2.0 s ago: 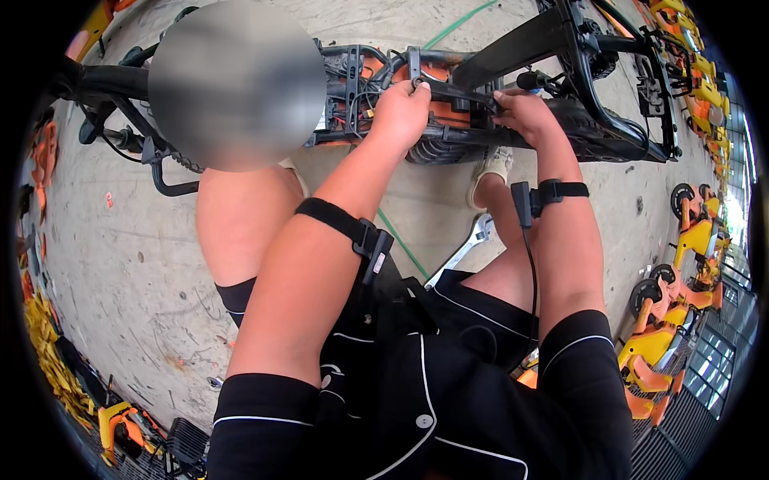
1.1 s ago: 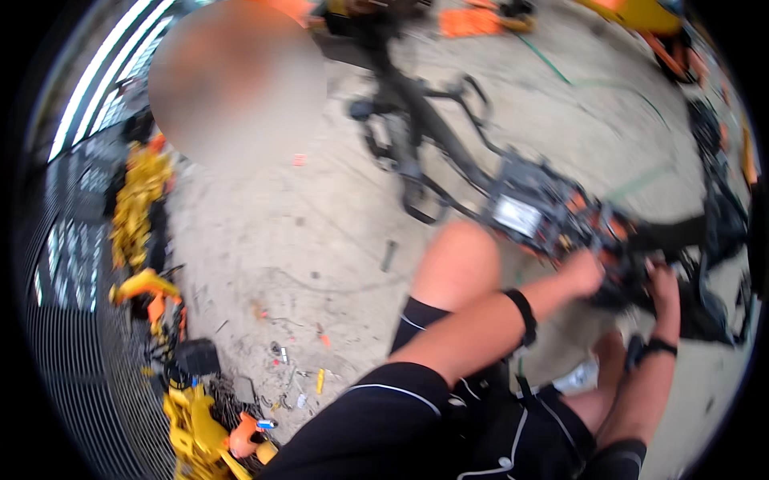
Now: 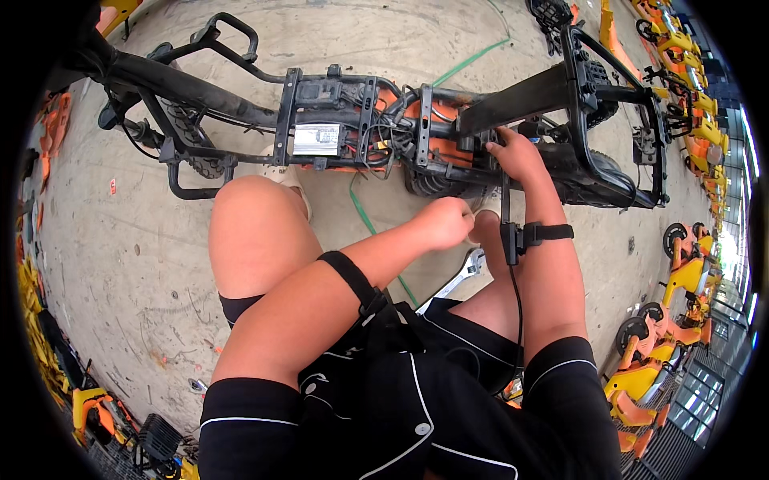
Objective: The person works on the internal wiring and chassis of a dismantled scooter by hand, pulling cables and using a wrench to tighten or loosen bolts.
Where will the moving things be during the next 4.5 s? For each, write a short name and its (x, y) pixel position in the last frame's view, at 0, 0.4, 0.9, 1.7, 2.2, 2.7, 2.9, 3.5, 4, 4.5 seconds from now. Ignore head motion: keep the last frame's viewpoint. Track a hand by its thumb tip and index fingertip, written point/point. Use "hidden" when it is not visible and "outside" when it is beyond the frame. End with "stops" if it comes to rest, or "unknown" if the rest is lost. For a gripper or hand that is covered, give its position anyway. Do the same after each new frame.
flat black wrench: (505, 187) (496, 189) (478, 172) (464, 132) (464, 129) (459, 130) (463, 129) (452, 124) (462, 156) (476, 172)
left hand: (474, 220)/(466, 221) (458, 214)/(454, 214) (467, 202)/(453, 205) (442, 123)/(437, 132) (438, 117)/(431, 130) (432, 123)/(426, 134) (436, 117)/(431, 124) (422, 110)/(417, 112) (436, 167)/(426, 180) (463, 188)/(457, 206)
right hand: (489, 146)/(498, 127) (494, 141)/(502, 132) (494, 134)/(500, 140) (496, 128)/(495, 149) (497, 126)/(495, 147) (497, 124)/(491, 143) (499, 126)/(490, 146) (497, 127)/(488, 148) (493, 132)/(497, 150) (495, 129)/(498, 142)

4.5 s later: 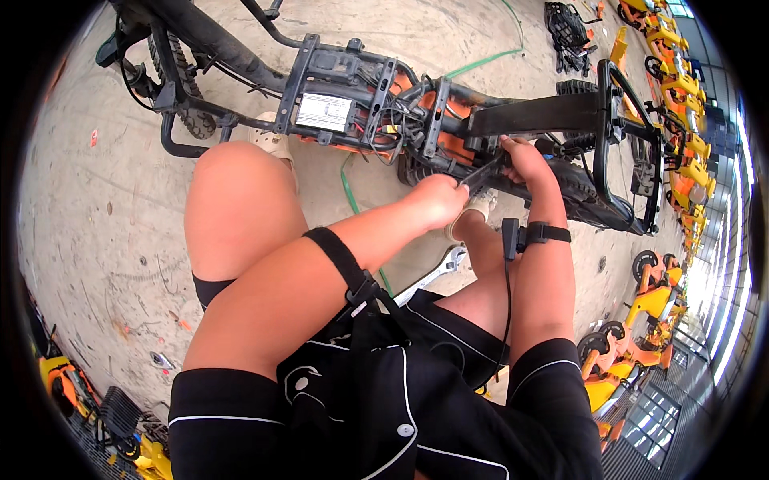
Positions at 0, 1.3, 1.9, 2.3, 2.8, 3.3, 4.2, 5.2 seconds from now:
flat black wrench: (479, 174) (500, 199) (527, 199) (477, 196) (436, 191) (431, 185) stops
left hand: (468, 188)/(458, 205) (458, 204)/(457, 206) (453, 195)/(450, 195) (474, 190)/(452, 203) (446, 201)/(422, 212) (440, 198)/(414, 207) (432, 202)/(407, 208) (434, 202)/(407, 208)
right hand: (503, 136)/(502, 149) (498, 143)/(506, 137) (507, 151)/(510, 135) (490, 140)/(482, 142) (493, 153)/(500, 153) (497, 151)/(496, 152) stops

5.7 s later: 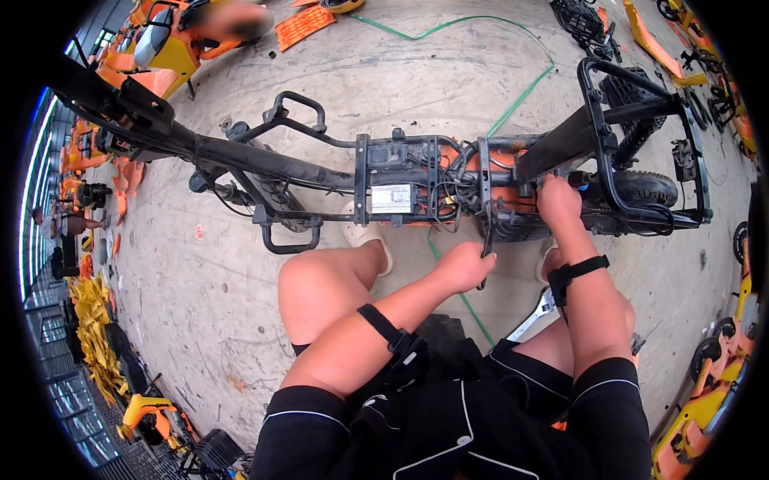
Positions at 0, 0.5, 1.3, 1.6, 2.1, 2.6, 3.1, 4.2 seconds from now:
flat black wrench: (488, 244) (488, 242) (487, 244) (479, 240) (486, 224) (490, 219) (497, 218) (488, 231)
left hand: (496, 257)/(475, 269) (495, 257)/(476, 267) (495, 258)/(477, 270) (494, 255)/(477, 267) (495, 247)/(485, 252) (499, 242)/(487, 247) (507, 243)/(494, 249) (499, 255)/(486, 259)

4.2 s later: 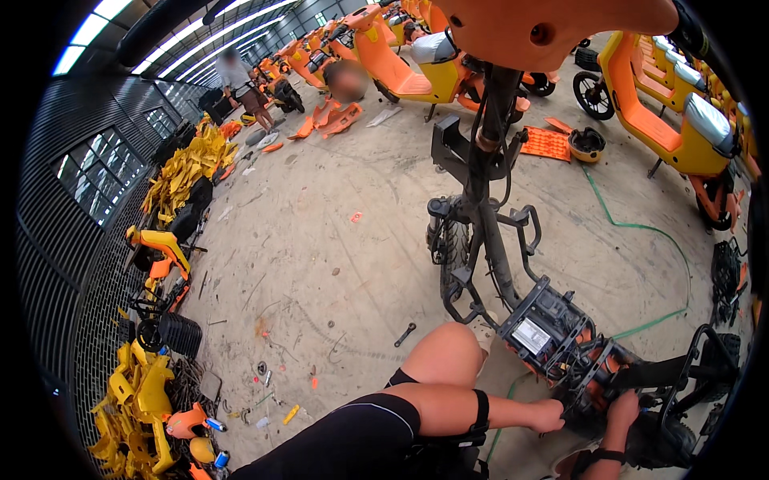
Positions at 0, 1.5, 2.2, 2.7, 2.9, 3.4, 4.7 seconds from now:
flat black wrench: (568, 403) (571, 404) (566, 409) (560, 418) (565, 418) (558, 420) (551, 409)
left hand: (562, 424)/(550, 421) (564, 423)/(552, 421) (559, 426)/(545, 426) (559, 428)/(541, 428) (564, 428)/(547, 426) (554, 430)/(537, 426) (548, 417)/(534, 413)
right hand: (622, 400)/(625, 398) (620, 399)/(626, 402) (617, 394)/(625, 400) (613, 404)/(623, 407) (589, 424)/(591, 426) (617, 398)/(618, 402) (620, 371)/(621, 370)

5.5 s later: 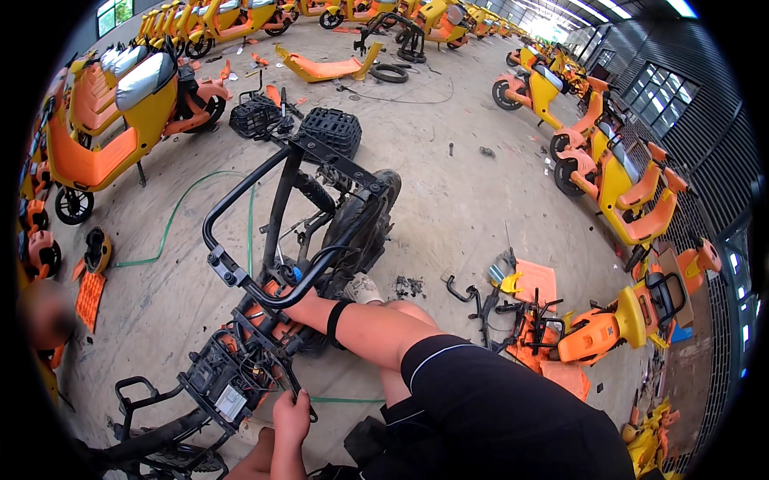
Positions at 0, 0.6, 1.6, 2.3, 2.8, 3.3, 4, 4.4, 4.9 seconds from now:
flat black wrench: (297, 388) (301, 377) (295, 361) (290, 364) (289, 364) (284, 367) (285, 371) (287, 363) (296, 360)
left hand: (303, 392)/(303, 404) (315, 385)/(316, 397) (318, 373)/(321, 380) (312, 376)/(315, 383) (312, 376)/(315, 384) (300, 372)/(309, 382) (301, 375)/(311, 385) (303, 369)/(311, 378) (312, 366)/(318, 373)
right hand: (274, 293)/(273, 293) (294, 305)/(297, 302) (297, 286)/(305, 273) (297, 288)/(304, 277) (303, 290)/(303, 279) (280, 338)/(292, 328) (253, 383)/(271, 374) (312, 296)/(317, 287) (297, 290)/(304, 277)

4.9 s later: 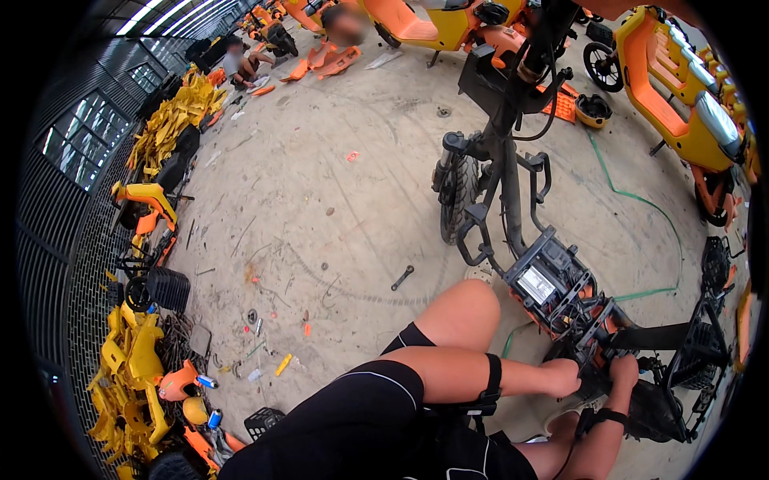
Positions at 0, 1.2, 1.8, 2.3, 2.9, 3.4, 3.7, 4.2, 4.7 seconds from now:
flat black wrench: (583, 366) (602, 310) (593, 282) (579, 274) (583, 283) (597, 284) (593, 285) (595, 295) (601, 299)
left hand: (577, 381)/(564, 382) (600, 328)/(586, 332) (597, 297)/(582, 306) (584, 290)/(572, 299) (587, 297)/(574, 304) (600, 301)/(589, 303) (598, 302)/(592, 300) (597, 305)/(581, 317) (600, 310)/(586, 323)
right hand: (616, 357)/(623, 363) (601, 362)/(621, 363) (596, 362)/(608, 364) (607, 298)/(603, 312) (666, 268)/(675, 269) (643, 272)/(649, 275) (607, 341)/(620, 336) (613, 364)/(620, 363) (613, 366)/(618, 370)

